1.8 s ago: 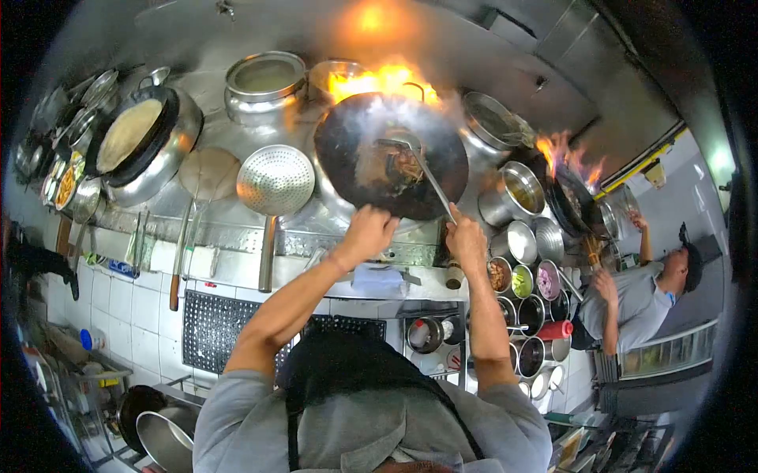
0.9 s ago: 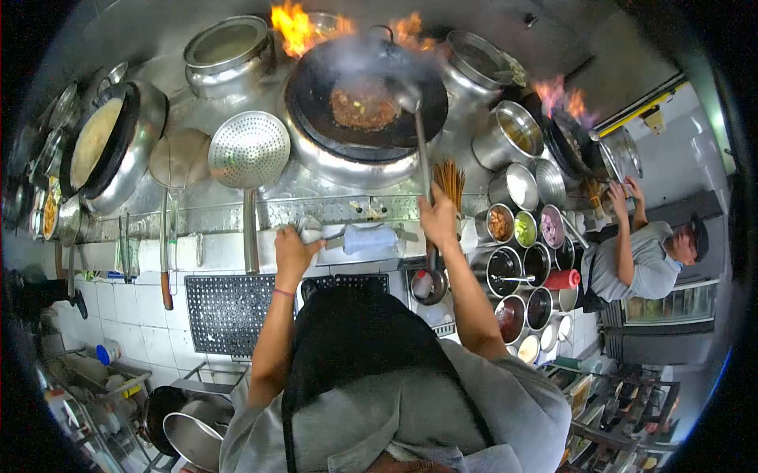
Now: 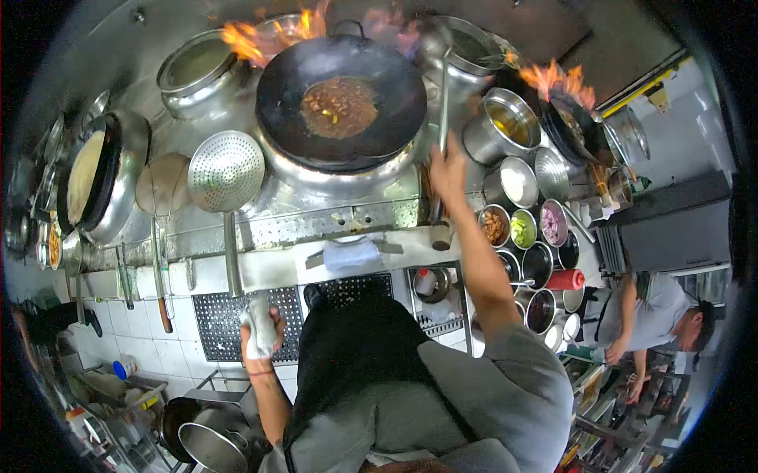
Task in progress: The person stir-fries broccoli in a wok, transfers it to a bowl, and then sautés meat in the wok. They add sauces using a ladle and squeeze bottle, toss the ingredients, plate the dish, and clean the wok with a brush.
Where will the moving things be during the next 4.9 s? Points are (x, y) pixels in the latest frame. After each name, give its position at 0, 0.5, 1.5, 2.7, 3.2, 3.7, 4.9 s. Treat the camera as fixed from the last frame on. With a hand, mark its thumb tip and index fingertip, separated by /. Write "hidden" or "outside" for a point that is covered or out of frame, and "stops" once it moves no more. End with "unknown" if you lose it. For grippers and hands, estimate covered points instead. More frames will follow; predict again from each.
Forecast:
black wok: (341, 99) (341, 99) (341, 99) (341, 99) (341, 99) (329, 117) (341, 111)
steel ladle with wooden handle: (444, 112) (476, 58) (537, 198) (486, 185) (359, 136) (394, 152) (393, 154)
small white cloth: (259, 328) (269, 387) (239, 273) (304, 212) (323, 163) (338, 203) (337, 171)
left hand: (237, 322)/(259, 296) (247, 388)/(253, 362) (214, 267)/(252, 260) (286, 189)/(310, 191) (323, 137)/(324, 149) (338, 177)/(342, 182) (338, 159)/(340, 165)
right hand: (437, 146)/(446, 131) (475, 57)/(477, 61) (516, 233)/(518, 223) (502, 239)/(494, 230) (385, 173)/(385, 154) (433, 207)/(429, 178) (440, 209)/(436, 182)

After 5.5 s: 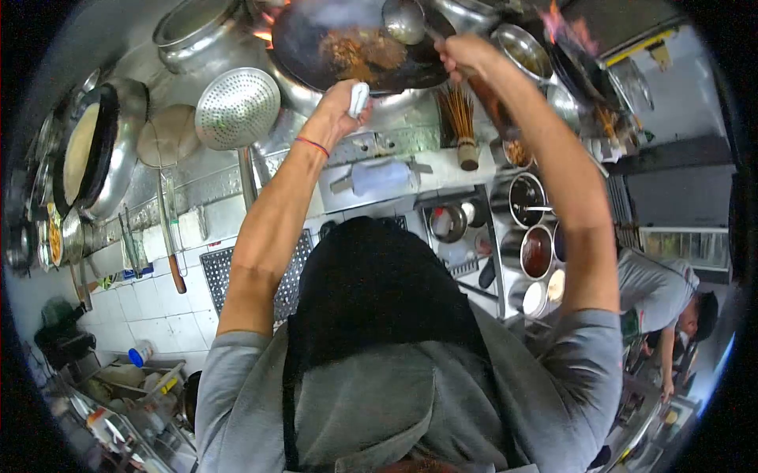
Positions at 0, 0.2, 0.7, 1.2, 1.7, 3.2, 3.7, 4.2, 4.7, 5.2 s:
black wok: (364, 41) (373, 52) (380, 57) (399, 77) (467, 259) (413, 363) (427, 366) (436, 367) (429, 365) (417, 369)
steel ladle with wooden handle: (441, 45) (462, 52) (441, 96) (422, 187) (462, 383) outside outside outside (397, 407) (387, 397)
small white cloth: (358, 99) (369, 128) (348, 151) (320, 144) (347, 281) (340, 376) (350, 367) (367, 361) stops
left hand: (361, 86)/(363, 94) (374, 120)/(377, 121) (360, 135)/(360, 139) (339, 135)/(332, 143) (366, 284)/(359, 282) (349, 379)/(347, 380) (359, 371)/(355, 372) (375, 367)/(371, 368) stops
right hand: (436, 45)/(441, 57) (459, 48)/(460, 59) (461, 105)/(439, 107) (413, 191)/(407, 193) (440, 393)/(446, 381) outside/(438, 472) outside outside/(427, 471) (379, 413)/(385, 406) (364, 412)/(369, 404)

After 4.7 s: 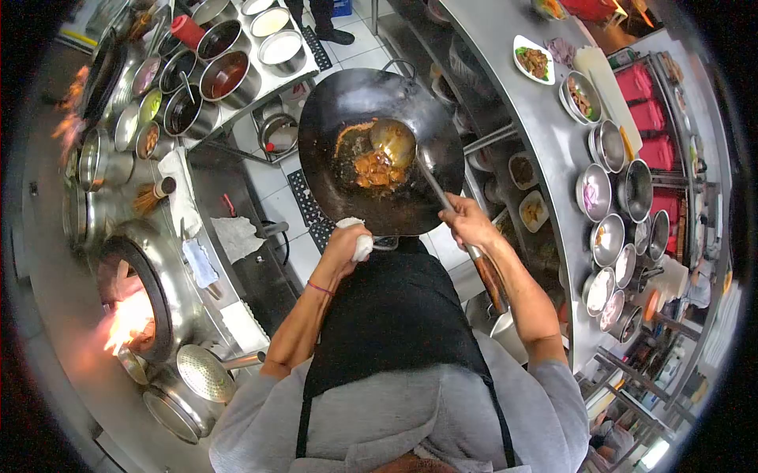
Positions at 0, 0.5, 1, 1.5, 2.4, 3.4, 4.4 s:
black wok: (380, 151) (391, 164) (402, 154) (399, 162) (392, 158) (369, 152) (393, 154)
steel ladle with wooden handle: (436, 189) (408, 214) (544, 140) (567, 105) (573, 105) (477, 179) (415, 186)
small white cloth: (358, 240) (363, 244) (371, 248) (383, 254) (371, 256) (348, 244) (368, 215)
left hand: (366, 229)/(368, 235) (373, 233)/(372, 236) (380, 236)/(381, 240) (390, 242)/(392, 246) (378, 243)/(380, 247) (356, 232)/(358, 238) (374, 203)/(374, 208)
right hand: (442, 215)/(437, 203) (430, 243)/(422, 236) (552, 176)/(540, 162) (564, 120)/(562, 110) (568, 120)/(573, 101) (480, 199)/(479, 178) (439, 211)/(424, 201)

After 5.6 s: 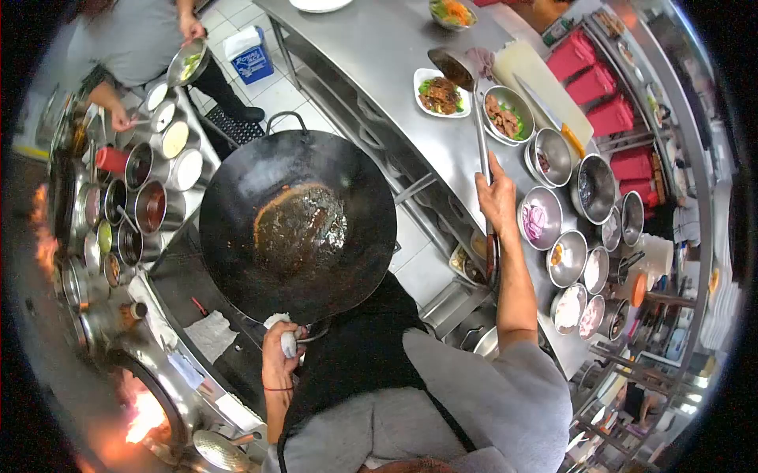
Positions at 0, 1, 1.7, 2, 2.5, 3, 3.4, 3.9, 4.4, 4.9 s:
black wok: (297, 227) (148, 406) (146, 407) (146, 407) (146, 407) (146, 407) (145, 408) (149, 401) stops
steel ladle with wooden handle: (482, 142) (139, 318) (134, 362) (138, 416) outside (143, 471) (120, 413) (141, 463) outside (128, 447)
small white cloth: (285, 336) (183, 423) (210, 427) (224, 409) (224, 407) (220, 412) (217, 421) stops
left hand: (288, 324)/(290, 327) (175, 416)/(178, 416) (200, 417)/(213, 425) (221, 397)/(231, 410) (220, 395)/(230, 408) (213, 398)/(228, 410) (147, 408)/(148, 417) (151, 403)/(152, 406) (246, 437)/(244, 446) (189, 443)/(192, 438)
right hand: (480, 177)/(488, 150) (173, 338)/(168, 324) (147, 353)/(150, 351) (146, 405)/(147, 403) outside (132, 467)/(143, 470) (112, 404)/(112, 402) (138, 447)/(138, 445) outside (119, 443)/(128, 443)

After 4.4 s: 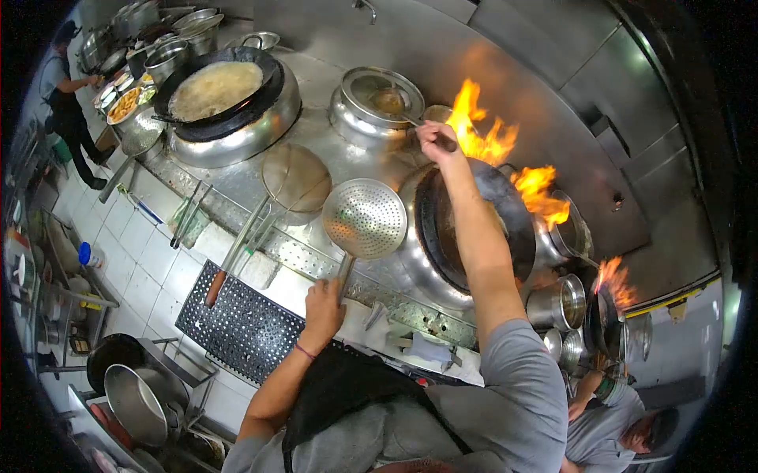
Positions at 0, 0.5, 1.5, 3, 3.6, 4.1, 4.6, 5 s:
steel ladle with wooden handle: (415, 121) (524, 216) (471, 274) (461, 273) (439, 264) (504, 285) (503, 342) (500, 356)
bamboo wok brush: (498, 338) (498, 338) (549, 306) (509, 250) (511, 254) (558, 325) (546, 323) (482, 272)
left hand: (342, 303)/(341, 284) (423, 304)/(419, 304) (455, 272)/(469, 282) (446, 278)/(456, 286) (401, 290)/(404, 282) (467, 318)/(472, 298) (483, 365)/(482, 354) (496, 298)/(493, 288)
right hand: (431, 122)/(425, 125) (538, 219)/(522, 218) (540, 330)/(535, 322) (521, 275)/(524, 262) (514, 286)/(522, 271) (546, 344)/(544, 337) (537, 347)/(536, 340) (505, 288)/(508, 270)

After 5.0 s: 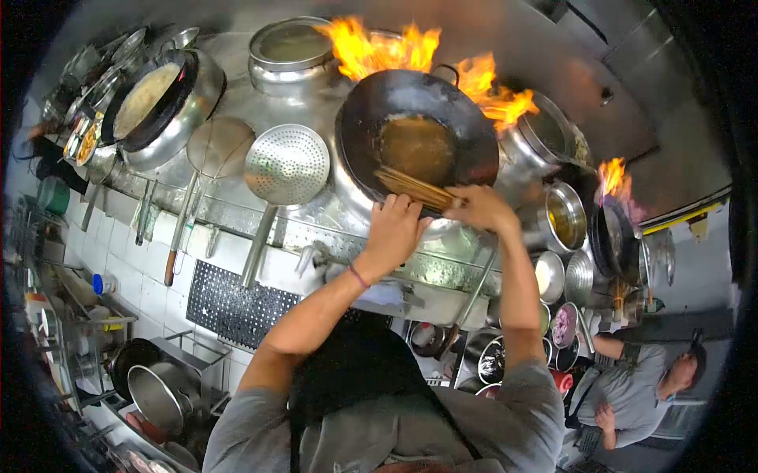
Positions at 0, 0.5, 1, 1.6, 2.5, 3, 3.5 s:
bamboo wok brush: (423, 192) (404, 127) (389, 151) (409, 142) (423, 127) (444, 143) (421, 153)
left hand: (426, 219)/(419, 207) (417, 214)/(407, 217) stops
right hand: (449, 206)/(454, 183) (405, 159)/(419, 145) (399, 166)/(410, 154) (423, 168)/(433, 155) (422, 155)/(434, 152) (457, 167)/(461, 158) (445, 177)/(449, 165)

